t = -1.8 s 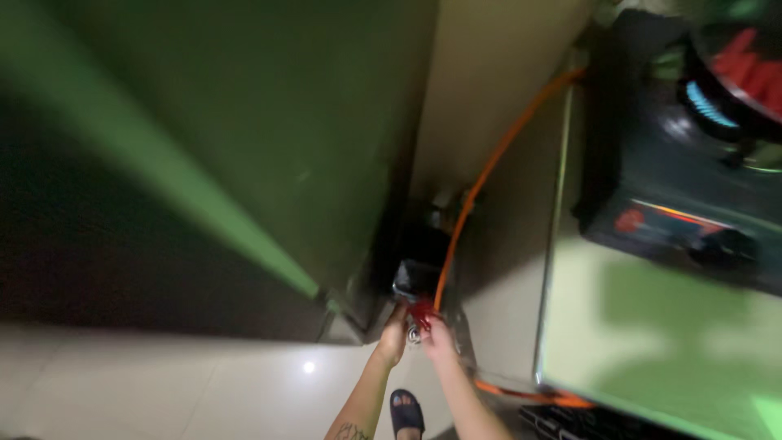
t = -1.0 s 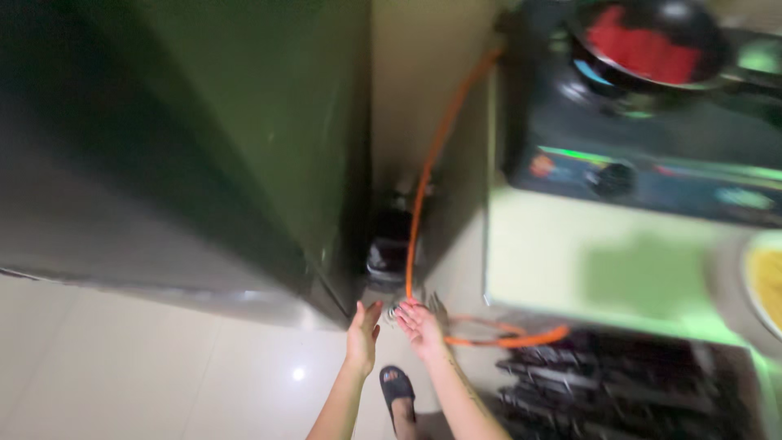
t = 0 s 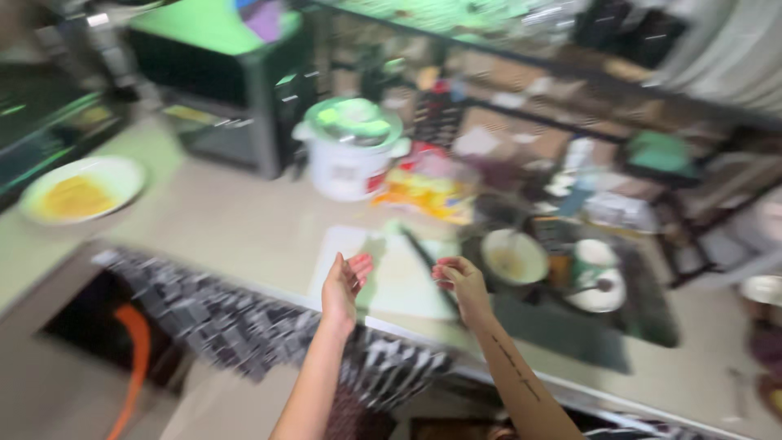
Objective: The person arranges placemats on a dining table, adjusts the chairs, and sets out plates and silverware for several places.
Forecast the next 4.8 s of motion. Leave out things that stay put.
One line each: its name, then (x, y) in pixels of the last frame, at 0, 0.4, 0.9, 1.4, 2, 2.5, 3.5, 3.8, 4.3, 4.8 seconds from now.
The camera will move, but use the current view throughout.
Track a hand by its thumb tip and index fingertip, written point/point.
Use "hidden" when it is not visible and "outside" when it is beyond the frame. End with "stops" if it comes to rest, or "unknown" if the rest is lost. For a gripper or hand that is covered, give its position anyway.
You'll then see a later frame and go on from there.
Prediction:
left hand: (338, 255)/(364, 255) (478, 223)/(498, 228) (499, 208)/(515, 213) (525, 230)/(534, 228) (533, 230)/(532, 218) (527, 237)/(520, 234) (527, 228)/(519, 224) (535, 271)/(528, 274) (570, 325)/(555, 319) outside
right hand: (445, 269)/(441, 264) (565, 206)/(559, 203) (571, 154)/(584, 147) (553, 225)/(555, 223) (516, 218)/(506, 224) (521, 231)/(509, 234) (549, 184)/(575, 156) (569, 249)/(570, 249) (599, 335)/(599, 320) outside

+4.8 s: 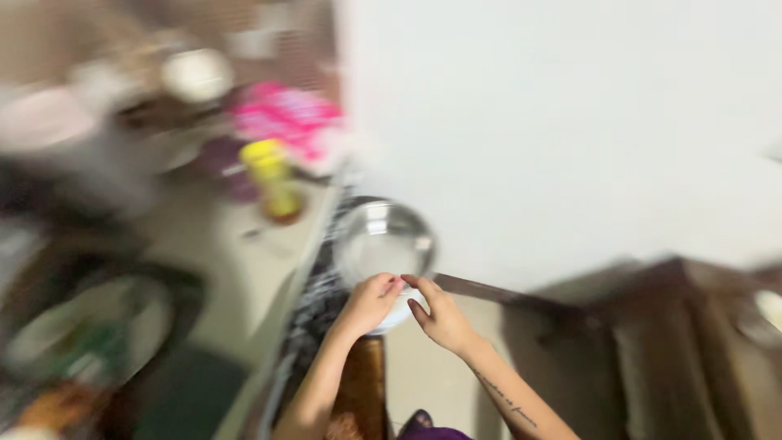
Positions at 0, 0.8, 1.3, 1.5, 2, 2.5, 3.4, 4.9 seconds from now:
left hand: (399, 286)/(396, 282) (750, 383)/(751, 381) (748, 356)/(765, 318) (761, 357)/(778, 307) outside outside outside (391, 300)/(397, 269)
right hand: (411, 303)/(406, 276) (770, 404)/outside (773, 388)/(779, 385) (774, 378)/(778, 372) (781, 387)/outside outside outside (473, 306)/(485, 277)

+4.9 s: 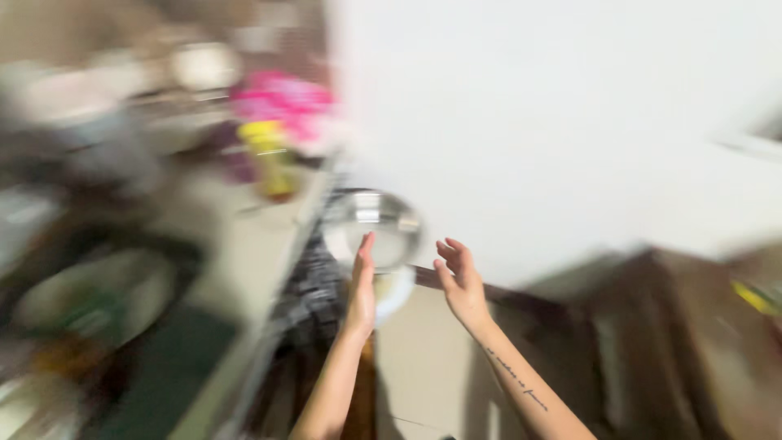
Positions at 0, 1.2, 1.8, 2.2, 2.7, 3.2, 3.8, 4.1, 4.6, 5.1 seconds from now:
white and red packet: hidden outside (746, 333) (682, 291) (685, 264) (716, 236) (716, 241) (709, 246) (693, 256) (698, 255)
yellow Boy Bawang snack bag: outside outside outside outside outside outside (746, 329) (732, 313) (697, 280) (699, 280)
left hand: (363, 257)/(369, 237) (772, 329)/(763, 334) (756, 333)/(739, 320) (704, 277)/(684, 279) (700, 251)/(696, 237) (758, 253)/(764, 236) (746, 283)/(745, 277) (729, 265)/(721, 236) (715, 246)/(691, 243) (717, 249)/(701, 240)
right hand: (436, 265)/(446, 241) outside (761, 339)/(777, 342) (687, 297)/(689, 299) (675, 269)/(678, 267) (760, 330)/(771, 328) (728, 339)/(773, 345) (707, 313)/(758, 325) (681, 272)/(700, 293) (680, 271)/(695, 303)

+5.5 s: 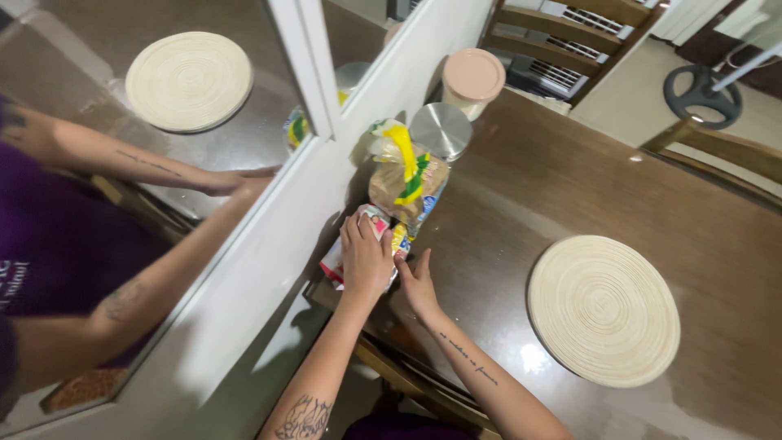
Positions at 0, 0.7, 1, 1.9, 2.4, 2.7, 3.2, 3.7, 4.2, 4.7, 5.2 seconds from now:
yellow Boy Bawang snack bag: (398, 242) (383, 259) stops
round cream woven placemat: (602, 310) (604, 308) (594, 307) (632, 358) (658, 381) (643, 374) (600, 255) (580, 213) stops
round cream woven placemat: hidden hidden hidden hidden hidden (632, 377) (633, 382) (633, 382) (634, 376) (646, 378) (681, 362)
left hand: (388, 235)/(365, 212) (535, 297)/(521, 280) (530, 294)/(513, 271) (555, 335)/(542, 312) (583, 360)/(575, 324) (569, 343)/(556, 318) (543, 295)/(534, 288) (530, 255)/(511, 243) (579, 332)/(564, 312) (585, 337)/(578, 314) (597, 314)/(592, 308)
right hand: (399, 258)/(431, 251) (588, 340)/(601, 334) (631, 363)/(655, 365) (665, 407)/(702, 405) (690, 435)/(714, 432) (699, 428)/(706, 419) (634, 311)/(646, 307) (572, 275)/(578, 267) (674, 404)/(709, 410) (677, 419)/(714, 422) (718, 418)/(719, 409)

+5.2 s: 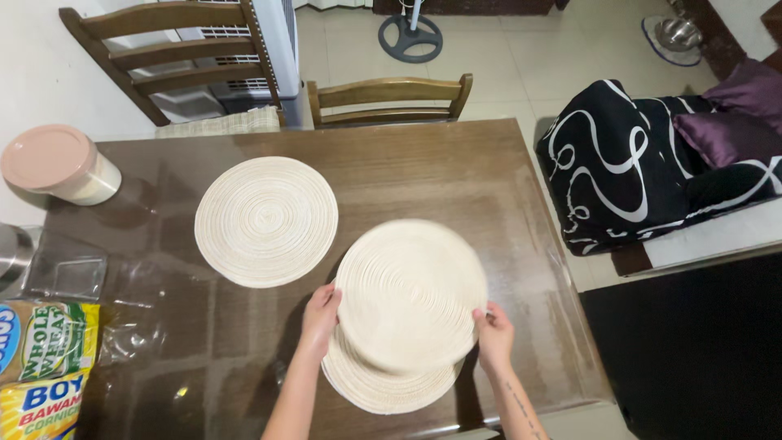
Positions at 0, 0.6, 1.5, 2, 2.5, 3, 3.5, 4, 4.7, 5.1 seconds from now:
round cream woven placemat: (266, 221) (266, 221) (266, 221) (266, 221) (266, 221) (266, 221) (266, 221) (237, 204) stops
round cream woven placemat: (411, 295) (449, 188) stops
round cream woven placemat: (391, 361) (391, 361) (432, 329) (477, 327) (482, 323) (311, 352) (266, 375) (244, 369) stops
left hand: (340, 296)/(341, 291) (378, 269)/(378, 263) (379, 330)/(360, 310) (412, 327)/(408, 313) (417, 324)/(410, 315) (232, 356)/(224, 348) (285, 368)/(251, 332) (261, 367)/(230, 322) (305, 334)/(289, 311) (420, 333)/(405, 310)
right hand: (473, 311)/(473, 302) (483, 235)/(485, 227) (486, 331)/(505, 315) (534, 322)/(546, 307) (545, 328)/(556, 316) (378, 341)/(387, 327) (283, 307)/(282, 284) (245, 279)/(247, 257) (334, 301)/(339, 278) (483, 332)/(510, 316)

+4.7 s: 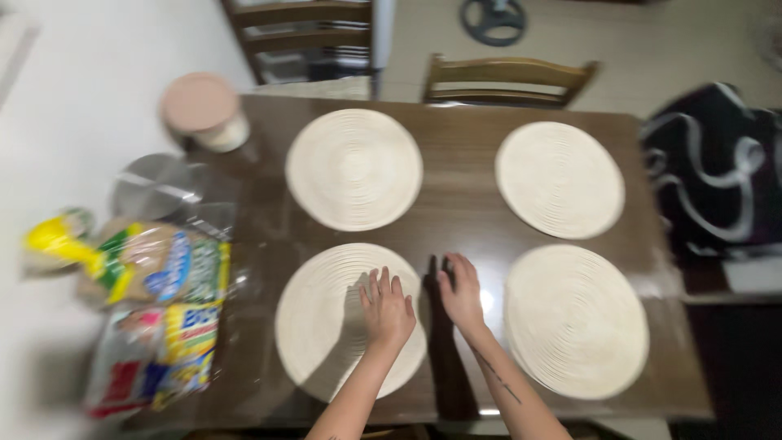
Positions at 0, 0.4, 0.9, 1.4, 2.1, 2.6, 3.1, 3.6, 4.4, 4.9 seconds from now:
round cream woven placemat: (354, 169) (354, 169) (354, 169) (354, 169) (354, 169) (348, 165) (339, 160) stops
round cream woven placemat: (560, 180) (560, 180) (560, 180) (560, 180) (560, 180) (567, 172) (572, 167) stops
round cream woven placemat: (575, 321) (572, 321) (575, 321) (485, 253) (461, 240) (460, 244) (463, 241) (466, 230) stops
left hand: (411, 302)/(396, 278) (519, 319)/(505, 294) (518, 311)/(515, 292) (429, 260)/(417, 248) (441, 242)/(419, 223) (401, 222)/(384, 205) (406, 229)/(381, 214) (417, 288)/(383, 267) (405, 318)/(369, 292) outside/(425, 422)
right hand: (441, 275)/(447, 254) (579, 328)/(611, 317) (585, 343)/(648, 340) (554, 268)/(561, 256) (532, 268)/(543, 248) (523, 221)/(532, 207) (498, 245)/(516, 218) (490, 277)/(507, 249) (533, 331)/(551, 307) outside

